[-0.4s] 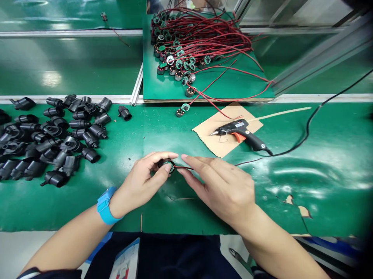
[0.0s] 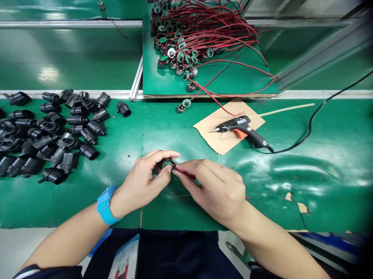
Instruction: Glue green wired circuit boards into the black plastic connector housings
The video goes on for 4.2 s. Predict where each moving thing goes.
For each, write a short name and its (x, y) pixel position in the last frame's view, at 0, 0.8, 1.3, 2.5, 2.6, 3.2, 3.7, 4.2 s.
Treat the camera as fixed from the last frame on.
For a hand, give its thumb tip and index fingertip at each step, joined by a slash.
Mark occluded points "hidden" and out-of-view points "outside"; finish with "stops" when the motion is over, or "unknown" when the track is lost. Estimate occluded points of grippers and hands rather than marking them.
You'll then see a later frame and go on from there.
black plastic connector housing: (163, 164) (221, 164) outside hidden hidden (347, 143) stops
black plastic connector housing: (124, 109) (124, 109) (127, 111) (147, 154) (151, 158) (163, 179) (172, 182) (173, 183)
green circuit board with red wire: (168, 165) (235, 170) hidden hidden hidden hidden hidden hidden
green circuit board with red wire: hidden hidden hidden (214, 63) (228, 79) (198, 194) (190, 171) (189, 178)
left hand: (170, 167)/(179, 155) (156, 153)/(158, 126) (128, 115)/(130, 108) (153, 158)/(154, 155) (156, 163)/(157, 159) (183, 196)/(177, 178) (181, 201)/(188, 183) (183, 206)/(189, 182)
right hand: (179, 169)/(179, 169) (233, 174)/(232, 163) (368, 129)/outside (227, 57)/(221, 40) (239, 75)/(222, 68) (208, 197)/(187, 188) (192, 175)/(180, 175) (186, 184)/(174, 179)

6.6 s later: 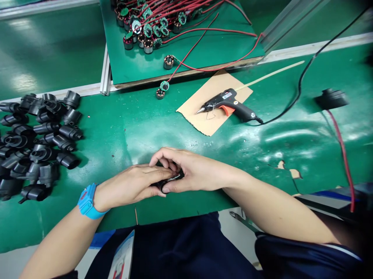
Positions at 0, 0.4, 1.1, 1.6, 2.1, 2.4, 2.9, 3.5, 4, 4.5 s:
black hot glue gun: (226, 101) (226, 101) (234, 100) (213, 121) (209, 130) (207, 126) (196, 128) (213, 106) (217, 103) (217, 103)
black plastic connector housing: (162, 184) (159, 180) (129, 163) (127, 159) (128, 160) (129, 160) (128, 161) (126, 161) (143, 160) (145, 159)
green circuit board with red wire: (174, 177) (173, 176) (147, 156) (143, 151) (142, 152) (142, 152) (143, 152) (142, 153) (151, 149) (150, 156)
left hand: (166, 196)/(177, 180) (166, 190)/(173, 177) (141, 156)/(146, 162) (134, 154)/(138, 163) (135, 157)/(136, 166) (136, 154)/(138, 165) (136, 154)/(138, 165) (136, 153)/(138, 165) (153, 166)/(155, 150) (155, 166)/(157, 148)
right hand: (164, 192)/(150, 168) (162, 187)/(152, 162) (237, 106)/(240, 107) (188, 138)/(201, 113) (189, 143)/(188, 114) (191, 140)/(188, 110) (193, 133)/(197, 113) (196, 123)/(201, 113) (163, 152)/(160, 149) (170, 160)/(157, 157)

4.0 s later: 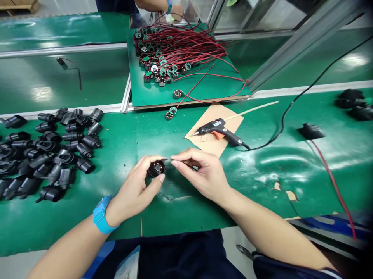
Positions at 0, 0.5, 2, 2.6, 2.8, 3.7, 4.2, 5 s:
black plastic connector housing: (155, 169) (157, 168) (157, 174) (157, 173) (153, 173) (242, 146) (328, 133) (319, 132)
black plastic connector housing: (92, 141) (92, 141) (92, 141) (92, 141) (92, 141) (97, 144) (100, 146) (126, 147)
green circuit board with red wire: (163, 160) (162, 166) (162, 174) (161, 175) (158, 175) hidden hidden hidden
left hand: (164, 175)/(166, 162) (166, 175)/(168, 160) (165, 180)/(172, 172) (163, 175)/(171, 163) (160, 175)/(167, 159) unknown
right hand: (173, 163)/(171, 161) (179, 170)/(169, 167) (175, 173)/(174, 177) (172, 175)/(173, 177) (171, 180)/(169, 178) (237, 156)/(239, 145) (290, 126)/(297, 124) (186, 85)/(181, 82)

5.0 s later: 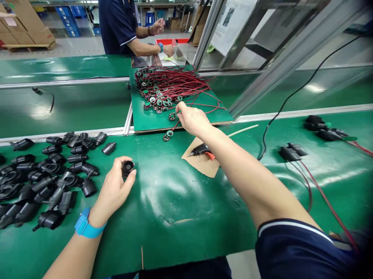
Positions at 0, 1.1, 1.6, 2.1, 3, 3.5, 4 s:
black plastic connector housing: (127, 168) (154, 218) (157, 205) (160, 208) (162, 203) (151, 180) (152, 182)
green circuit board with red wire: (174, 115) (179, 206) (180, 197) (180, 205) (239, 205) (214, 184) (214, 187)
left hand: (135, 170)/(131, 162) (173, 223)/(178, 211) (175, 216)/(173, 200) (179, 225)/(171, 205) (173, 214)/(171, 190) (148, 190)/(154, 176) (152, 191)/(153, 177)
right hand: (179, 115)/(175, 111) (187, 197)/(182, 198) (184, 200)/(181, 196) (175, 205)/(174, 205) (226, 202)/(214, 193) (204, 185)/(203, 184) (199, 187)/(198, 185)

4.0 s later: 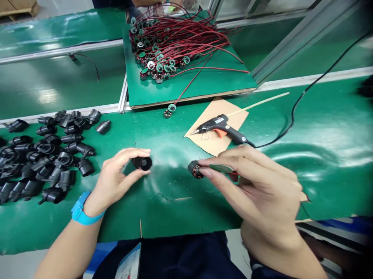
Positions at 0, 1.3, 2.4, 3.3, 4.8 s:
black hot glue gun: (219, 124) (219, 124) (219, 124) (219, 124) (213, 150)
black plastic connector housing: (143, 163) (161, 180) (160, 178) (149, 182) (144, 179)
green circuit board with red wire: (220, 168) (181, 173) (173, 171) (160, 172) (160, 172)
left hand: (147, 171)/(148, 157) (168, 191)/(168, 174) (165, 181)/(167, 172) (160, 180)/(159, 171) (163, 180)/(156, 169)
right hand: (201, 168)/(199, 165) (182, 175)/(178, 175) (168, 182)/(161, 166) (174, 172)/(171, 164) (208, 157)/(209, 152)

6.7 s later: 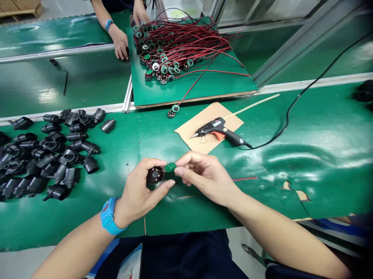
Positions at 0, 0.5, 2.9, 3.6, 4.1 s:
black plastic connector housing: (154, 175) (162, 172) (347, 123) (334, 120) hidden
black plastic connector housing: (90, 164) (90, 164) (114, 150) (132, 151) (132, 152)
green circuit board with red wire: (175, 109) (175, 109) (175, 109) (169, 110) (157, 117)
left hand: (168, 179)/(165, 164) (173, 180)/(170, 160) (120, 150)/(118, 148) (143, 156)/(140, 143) (144, 157)/(141, 144)
right hand: (173, 173)/(175, 171) (185, 171)/(175, 168) (310, 122)/(322, 114) (170, 108)/(168, 106) (154, 118)/(156, 118)

